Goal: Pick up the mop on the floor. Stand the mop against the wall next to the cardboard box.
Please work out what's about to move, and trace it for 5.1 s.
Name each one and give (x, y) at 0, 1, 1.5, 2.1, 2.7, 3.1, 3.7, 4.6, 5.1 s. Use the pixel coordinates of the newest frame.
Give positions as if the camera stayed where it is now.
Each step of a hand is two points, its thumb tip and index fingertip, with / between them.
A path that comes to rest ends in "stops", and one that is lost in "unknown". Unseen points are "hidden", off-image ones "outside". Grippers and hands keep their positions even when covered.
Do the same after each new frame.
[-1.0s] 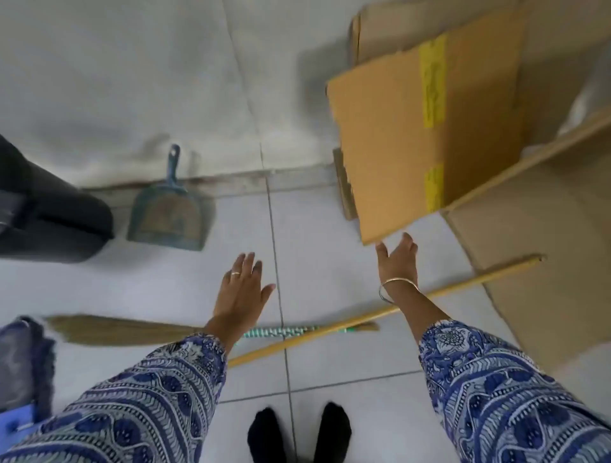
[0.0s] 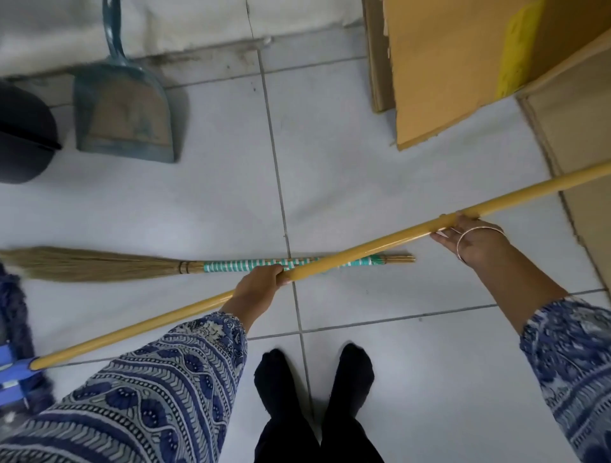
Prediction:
blue flat mop with yellow handle: (315, 267) hidden hidden hidden hidden hidden hidden hidden (567, 141)

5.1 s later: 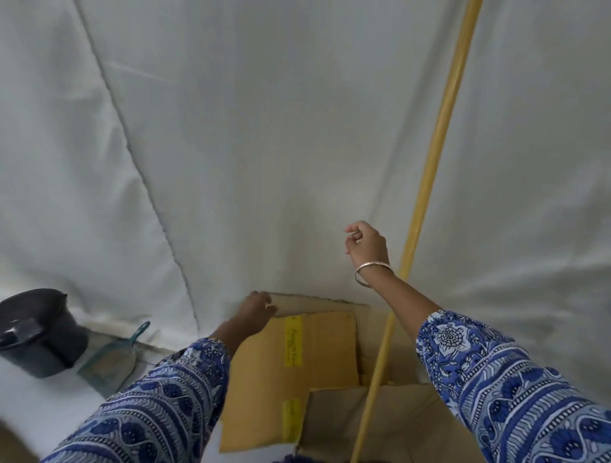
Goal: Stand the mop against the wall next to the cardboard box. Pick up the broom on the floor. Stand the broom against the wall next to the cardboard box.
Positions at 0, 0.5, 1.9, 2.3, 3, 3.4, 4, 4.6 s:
grass broom with green and white striped handle: hidden outside outside (63, 435) outside outside outside (457, 433)
left hand: (264, 306)/(257, 302) (21, 366)/(23, 366) outside (74, 438)/(82, 431) outside/(229, 453) outside outside (440, 442)/(434, 439)
right hand: (344, 242)/(337, 236) (157, 312)/(150, 308) outside (147, 428)/(146, 432) (294, 407)/(292, 423) (434, 412)/(446, 421) (468, 401)/(476, 401) (458, 378)/(458, 373)

